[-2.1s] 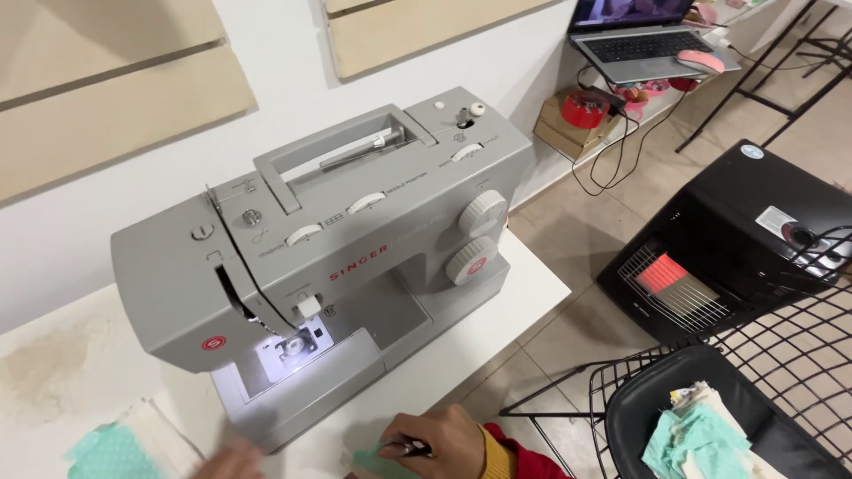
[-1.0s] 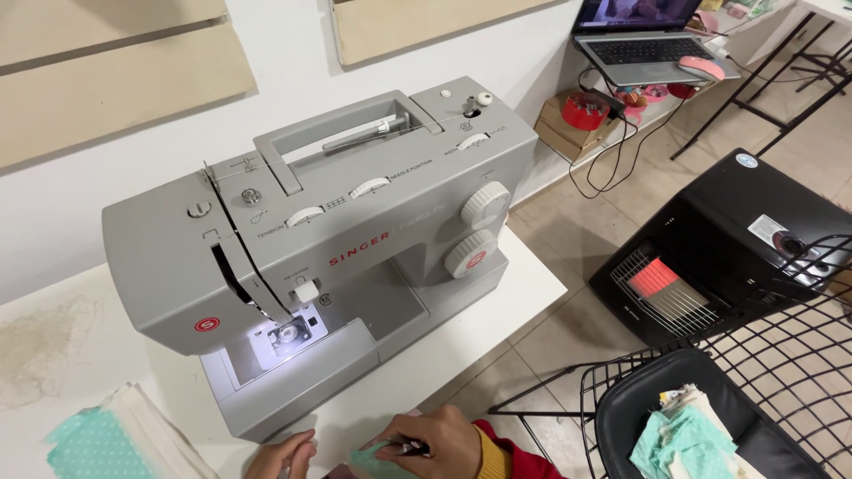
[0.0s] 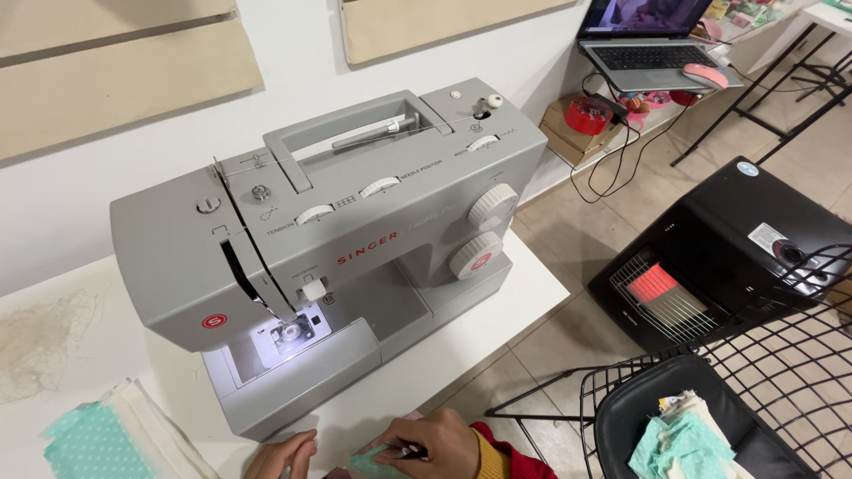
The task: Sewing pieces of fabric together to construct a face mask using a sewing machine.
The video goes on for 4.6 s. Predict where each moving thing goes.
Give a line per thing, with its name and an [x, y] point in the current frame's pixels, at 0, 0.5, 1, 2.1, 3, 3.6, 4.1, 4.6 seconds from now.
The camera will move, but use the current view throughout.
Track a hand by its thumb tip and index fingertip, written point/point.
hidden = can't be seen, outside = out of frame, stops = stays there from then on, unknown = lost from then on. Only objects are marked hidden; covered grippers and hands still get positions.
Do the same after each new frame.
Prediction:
mint polka-dot and white fabric piece: [370, 464] [368, 465] [366, 468] [364, 470] [364, 472] [298, 388] [284, 397] [283, 373]
small black thread snips: [403, 451] [403, 452] [400, 453] [397, 454] [395, 455] [370, 365] [328, 391] hidden
left hand: [310, 439]/[308, 432] [312, 440]/[311, 433] [325, 443]/[327, 431] [326, 442]/[327, 432] [338, 461]/[338, 438] [271, 379]/[260, 381] [249, 387]/[243, 372] [310, 395]/[274, 352]
right hand: [386, 461]/[383, 444] [384, 464]/[382, 447] [383, 466]/[384, 450] [380, 467]/[382, 450] [377, 471]/[376, 453] [353, 364]/[336, 341] [335, 373]/[297, 363] [369, 304]/[369, 289]

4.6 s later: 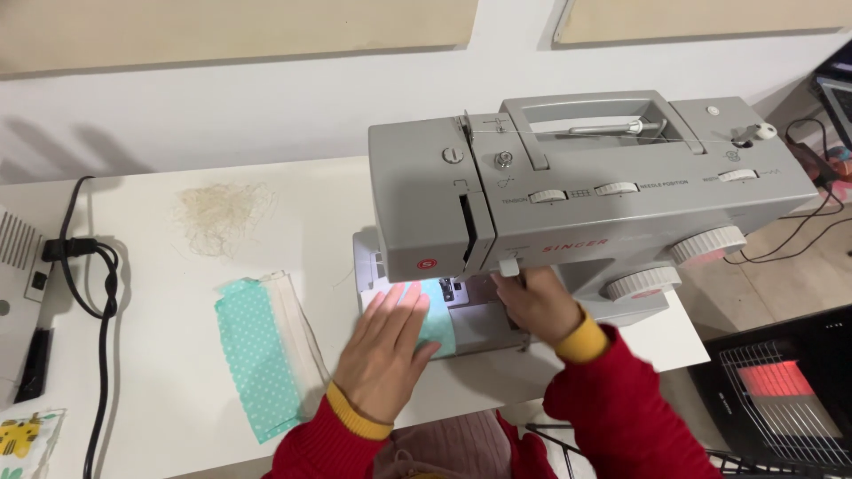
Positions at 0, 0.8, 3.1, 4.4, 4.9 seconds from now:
mint polka-dot and white fabric piece: [421, 317] [425, 301] [394, 302] [424, 301] [427, 299]
small black thread snips: hidden hidden hidden [709, 460] [650, 382]
left hand: [436, 346]/[422, 295] [439, 319]/[425, 275] [447, 379]/[458, 353] [447, 333]/[430, 281] [451, 328]/[436, 287]
right hand: [498, 281]/[503, 266] [490, 270]/[487, 250] outside [669, 478]/[665, 472] [590, 330]/[579, 318]

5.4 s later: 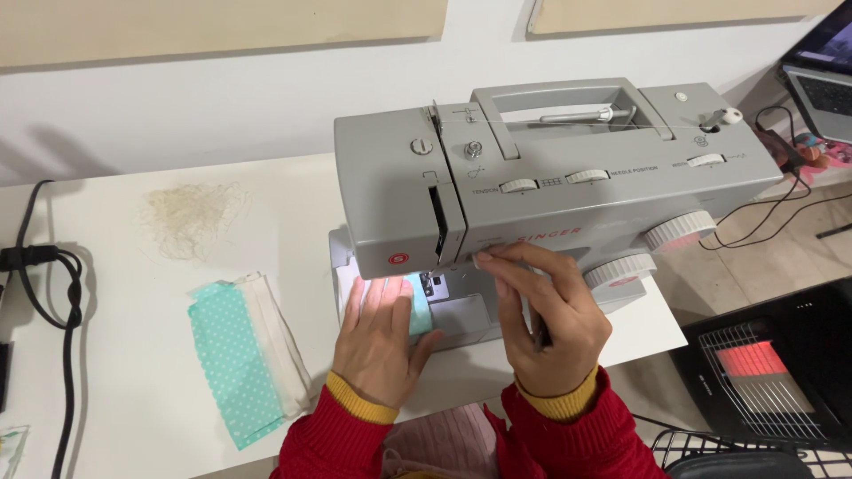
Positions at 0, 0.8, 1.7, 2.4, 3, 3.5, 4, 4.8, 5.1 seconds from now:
mint polka-dot and white fabric piece: [399, 301] [399, 302] [386, 298] [383, 292] [370, 300] [367, 301] [380, 297] [381, 293] [384, 289]
small black thread snips: [541, 333] [518, 341] [444, 361] [433, 360] [434, 359] [436, 357] [438, 356] [439, 356] [442, 344]
left hand: [437, 334]/[406, 284] [437, 336]/[405, 288] [416, 362]/[404, 317] [414, 355]/[396, 307] [364, 376]/[367, 359] [365, 372]/[372, 357] [390, 361]/[401, 351] [393, 365]/[408, 347] [403, 344]/[400, 301]
right hand: [505, 277]/[492, 257] [486, 289]/[478, 269] [451, 348]/[422, 320] [451, 343]/[419, 313] [450, 336]/[427, 309] [445, 333]/[427, 308] [444, 332]/[429, 308] [451, 334]/[418, 306] [454, 335]/[417, 302]

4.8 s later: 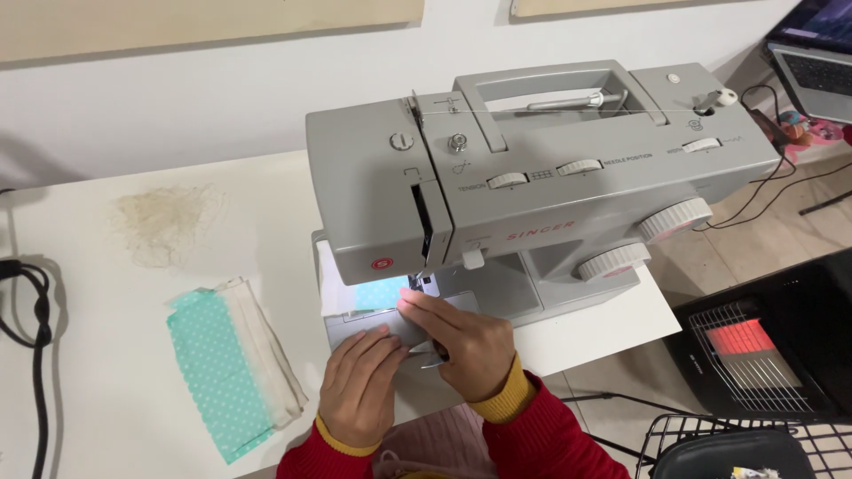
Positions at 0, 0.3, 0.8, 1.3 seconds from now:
mint polka-dot and white fabric piece: [369, 293] [372, 288] [362, 286] [349, 285]
small black thread snips: [430, 354] [434, 341] [433, 346] [511, 350]
left hand: [384, 365]/[399, 346] [394, 344]/[387, 300] [400, 332]/[392, 292] [400, 326]/[389, 288]
right hand: [442, 331]/[406, 305] [446, 332]/[405, 301] [453, 335]/[409, 298] [507, 288]/[488, 270]

